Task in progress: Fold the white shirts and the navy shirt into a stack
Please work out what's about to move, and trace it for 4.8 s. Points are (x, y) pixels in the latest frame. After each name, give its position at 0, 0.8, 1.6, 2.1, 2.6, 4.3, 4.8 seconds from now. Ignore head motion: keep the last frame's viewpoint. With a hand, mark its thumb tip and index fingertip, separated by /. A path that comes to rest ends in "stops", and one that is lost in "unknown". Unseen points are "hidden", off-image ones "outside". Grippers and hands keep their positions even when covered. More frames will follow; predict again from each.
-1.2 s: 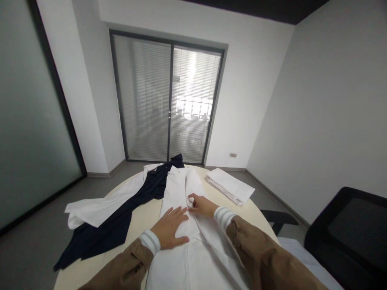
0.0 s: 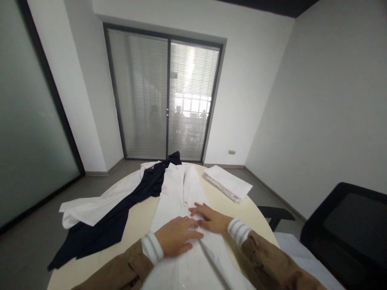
left hand: (191, 246)/(203, 237) (212, 278)/(214, 275) outside unknown
right hand: (198, 225)/(190, 218) (197, 217)/(192, 209) (199, 211)/(192, 206) (190, 209)/(190, 209) (191, 212)/(185, 208) (195, 205)/(194, 205) (184, 192)/(182, 191)

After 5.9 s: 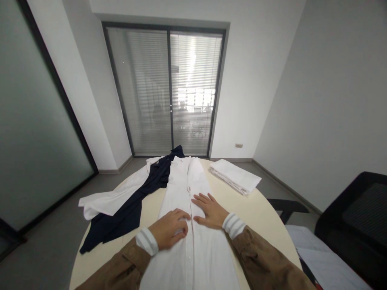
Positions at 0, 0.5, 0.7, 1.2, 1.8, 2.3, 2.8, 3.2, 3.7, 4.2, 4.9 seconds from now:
white button-up shirt: (190, 219) (190, 220) (191, 219) (193, 219) (194, 209) (193, 203) (192, 205) (192, 206) stops
left hand: (183, 235)/(185, 236) (187, 229)/(189, 232) (189, 235)/(192, 236) (191, 238)/(195, 214) (198, 245)/(203, 218) (198, 243)/(203, 217) (198, 244)/(204, 215) (198, 242)/(204, 214) (182, 196)/(185, 191) (173, 188)/(177, 181) (171, 187)/(176, 180)
right hand: (194, 221)/(191, 200) (195, 227)/(191, 201) (196, 229)/(191, 202) (199, 219)/(194, 207) (208, 174)/(203, 170) (206, 162)/(204, 162) (191, 173)/(194, 171) (186, 177)/(190, 169) (197, 175)/(198, 171) (201, 172)/(202, 168) (205, 167)/(208, 162)

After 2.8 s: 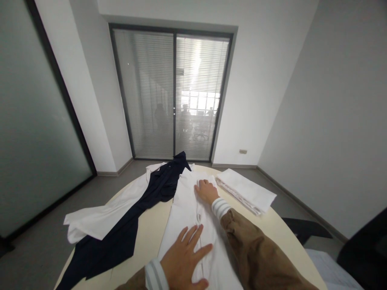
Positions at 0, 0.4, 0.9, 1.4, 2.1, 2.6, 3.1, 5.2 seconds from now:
white button-up shirt: (197, 228) (197, 231) (197, 232) (195, 229) (198, 238) (202, 247) (194, 275) (204, 265)
left hand: outside/(213, 247) (206, 289)/(213, 245) (186, 219)/(190, 211) (175, 205)/(180, 196) (173, 205)/(178, 196) (177, 215)/(176, 203) unknown
right hand: (196, 186)/(199, 183) (190, 192)/(194, 181) (202, 189)/(203, 183) (207, 185)/(208, 180) (215, 185)/(218, 178) (223, 261)/(214, 226) (224, 286)/(218, 280) (222, 206)/(222, 198)

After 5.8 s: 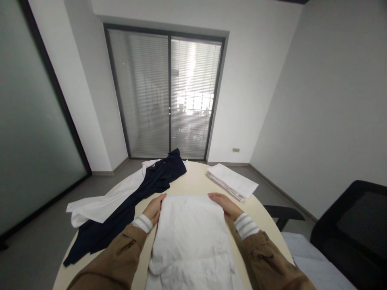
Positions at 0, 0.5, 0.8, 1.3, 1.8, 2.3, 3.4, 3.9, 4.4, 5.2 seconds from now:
white button-up shirt: (191, 244) (190, 239) (191, 239) (191, 237) (195, 229) (195, 231) (196, 222) (196, 222) (197, 222) (198, 233)
left hand: (170, 194)/(168, 198) (169, 195)/(166, 197) (169, 197)/(165, 197) (172, 210)/(169, 195) (173, 201)/(167, 189) (174, 216)/(177, 209) (169, 230)/(170, 219) (171, 222)/(166, 236) (176, 220)/(170, 228) (176, 237)/(175, 240)
right hand: (209, 196)/(207, 196) (207, 198)/(206, 189) (208, 197)/(208, 193) (212, 208)/(212, 192) (212, 200)/(215, 187) (215, 200)/(214, 195) (214, 205)/(217, 193) (215, 206)/(217, 194) (215, 211)/(219, 196) (224, 231)/(210, 210)

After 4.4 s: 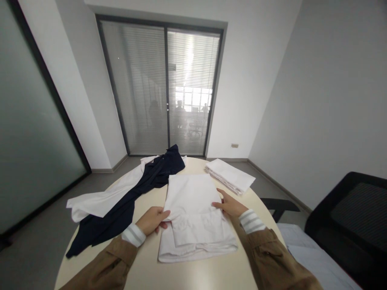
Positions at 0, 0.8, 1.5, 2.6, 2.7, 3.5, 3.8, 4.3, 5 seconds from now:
white button-up shirt: (195, 214) (195, 224) (194, 229) (191, 226) (191, 227) (191, 227) (193, 226) (191, 226) (189, 223)
left hand: (174, 213)/(168, 220) (173, 228)/(173, 231) (172, 201)/(169, 204) (168, 182)/(170, 180) (170, 183)/(171, 180) (168, 181)/(171, 180) (171, 183)/(171, 180) (172, 183)/(171, 182) (167, 177)/(169, 178)
right hand: (213, 204)/(216, 189) (220, 222)/(208, 203) (215, 212)/(209, 195) (212, 189)/(213, 184) (211, 189)/(212, 182) (210, 185)/(208, 180) (217, 179)/(207, 181) (209, 185)/(207, 181) (207, 183)/(203, 182)

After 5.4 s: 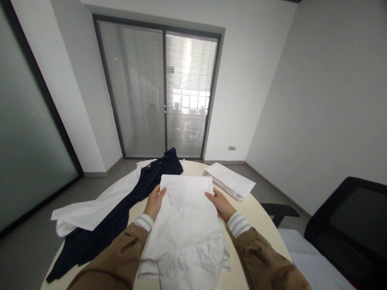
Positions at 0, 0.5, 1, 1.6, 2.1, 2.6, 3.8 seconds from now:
white button-up shirt: (187, 226) (192, 224) (192, 216) (190, 213) stops
left hand: (169, 188)/(167, 184) (185, 236)/(190, 212) (183, 247)/(187, 218) (174, 227)/(174, 225) (173, 226)/(175, 219) (165, 221)/(175, 218) (166, 211)/(163, 207)
right hand: (206, 192)/(205, 187) (205, 199)/(204, 188) (207, 207)/(201, 206) (205, 227)/(205, 220) (212, 225)/(208, 220) (215, 225)/(209, 216) (217, 207)/(213, 215)

